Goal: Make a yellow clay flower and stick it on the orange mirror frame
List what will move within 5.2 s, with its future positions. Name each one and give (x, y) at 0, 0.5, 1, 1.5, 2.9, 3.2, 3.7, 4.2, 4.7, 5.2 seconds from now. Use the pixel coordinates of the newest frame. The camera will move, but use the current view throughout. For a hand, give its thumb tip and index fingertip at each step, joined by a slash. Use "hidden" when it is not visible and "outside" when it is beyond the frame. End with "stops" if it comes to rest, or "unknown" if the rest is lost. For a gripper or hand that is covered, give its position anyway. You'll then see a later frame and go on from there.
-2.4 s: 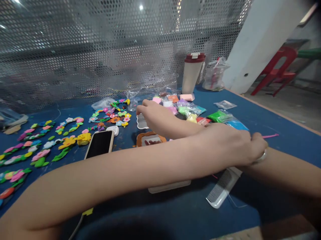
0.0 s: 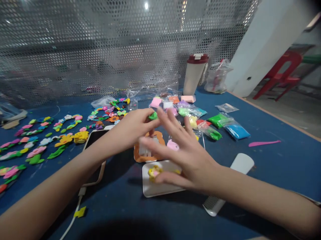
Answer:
green clay piece: hidden (179, 137) (164, 127) hidden hidden hidden hidden (169, 149) (167, 155) (165, 156)
right hand: (153, 181)/(139, 144) (178, 139)/(172, 135) (168, 151)/(163, 125) (169, 168)/(154, 151) (167, 186)/(152, 155) (170, 188)/(155, 155) (175, 175)/(160, 152) (174, 173)/(159, 153) (173, 182)/(154, 160) (172, 186)/(153, 165)

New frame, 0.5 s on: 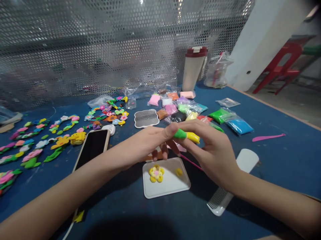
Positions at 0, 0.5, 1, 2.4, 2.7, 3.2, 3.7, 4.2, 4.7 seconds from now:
green clay piece: (180, 134) (163, 124) hidden hidden hidden hidden (169, 148) (168, 154) (165, 156)
left hand: (182, 129)/(181, 152) (166, 125)/(170, 119) (152, 136)/(164, 132) (147, 135)/(170, 137) (143, 132)/(174, 135) (143, 130)/(178, 136) (146, 132)/(179, 142) (150, 135)/(175, 142) (150, 135)/(175, 141)
right hand: (179, 137)/(172, 133) (169, 150)/(162, 122) (170, 169)/(153, 150) (169, 189)/(151, 156) (172, 191)/(154, 155) (177, 176)/(159, 151) (176, 173)/(159, 152) (175, 183)/(154, 160) (174, 188)/(152, 166)

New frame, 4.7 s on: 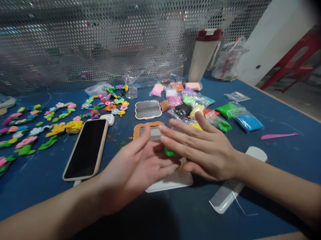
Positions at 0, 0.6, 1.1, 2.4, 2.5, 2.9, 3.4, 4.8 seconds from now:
green clay piece: (170, 151) (169, 153) (167, 154) (183, 156) (183, 156) (178, 150) (178, 152) (184, 177)
left hand: (153, 127)/(183, 135) (155, 129)/(185, 139) (156, 131)/(185, 137) (185, 157)/(192, 150) (184, 158)/(191, 152) (182, 155)/(187, 143) (183, 162)/(186, 148) (176, 184)/(156, 169)
right hand: (179, 188)/(155, 162) (183, 189)/(155, 169) (179, 173)/(156, 153) (176, 162)/(172, 154) (175, 165)/(171, 154) (177, 159)/(171, 147) (177, 167)/(173, 126) (183, 196)/(171, 177)

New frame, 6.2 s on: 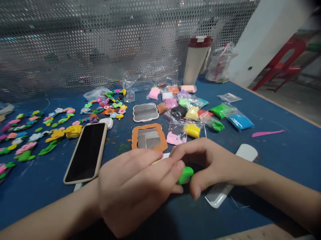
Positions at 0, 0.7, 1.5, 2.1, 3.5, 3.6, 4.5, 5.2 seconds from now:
green clay piece: (185, 175) (178, 184) (177, 157) (171, 148) (167, 154) (171, 153) (169, 152) (164, 154)
left hand: (170, 187)/(179, 172) (173, 188)/(185, 174) (182, 189)/(170, 131) (175, 157)/(181, 158) (171, 163)/(176, 147) (171, 160)/(175, 150) (164, 163)/(165, 148) (173, 160)/(176, 151)
right hand: (191, 204)/(171, 173) (180, 192)/(170, 177) (175, 169)/(169, 161) (175, 160)/(169, 142) (170, 157)/(162, 153) (170, 157)/(164, 153) (174, 156)/(168, 145) (169, 157)/(163, 153)

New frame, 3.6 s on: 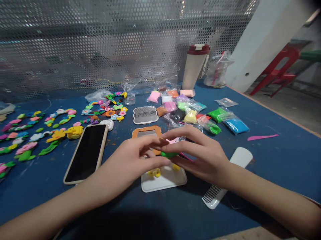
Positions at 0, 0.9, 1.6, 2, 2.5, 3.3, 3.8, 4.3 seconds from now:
green clay piece: (169, 154) (167, 153) (163, 155) (142, 148) (133, 163) (159, 161) (157, 165) (149, 176)
yellow clay flower with pink center: (154, 172) (154, 172) (154, 172) (154, 172) (147, 176) (164, 154) (165, 152) (164, 150)
left hand: (169, 161)/(173, 151) (163, 163)/(164, 149) (171, 160)/(174, 152) (145, 148)/(147, 153) (134, 164)/(137, 166) (164, 166)/(161, 167) (161, 170)/(160, 169) (152, 175)/(151, 165)
right hand: (168, 157)/(162, 153) (172, 157)/(167, 146) (168, 158)/(162, 154) (157, 168)/(150, 158) (153, 178)/(149, 171) (163, 151)/(163, 146) (166, 150)/(162, 145) (163, 150)/(161, 146)

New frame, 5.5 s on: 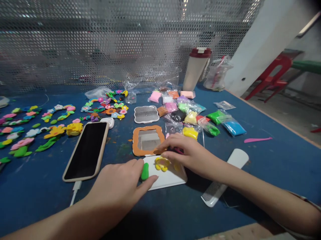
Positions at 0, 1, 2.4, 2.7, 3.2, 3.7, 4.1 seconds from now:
green clay piece: (145, 172) (149, 165) (149, 167) (149, 167) (149, 167) (149, 167) hidden
small yellow clay ball: (177, 167) (178, 157) (179, 158) (179, 158) (179, 158) (179, 158) hidden
small clear bag of green clay: (211, 129) (211, 129) (186, 139) (184, 136) (179, 137) (175, 135) (175, 147)
left hand: (153, 174)/(139, 180) (156, 161)/(141, 173) (156, 134)/(156, 141) (171, 138)/(169, 147) (170, 141)/(163, 149) (168, 138)/(164, 147) (184, 172)/(174, 179)
right hand: (163, 154)/(160, 153) (181, 160)/(178, 159) (183, 147)/(181, 132) (181, 147)/(180, 128) (186, 135)/(187, 126) (185, 133)/(188, 128) (183, 174)/(189, 182)

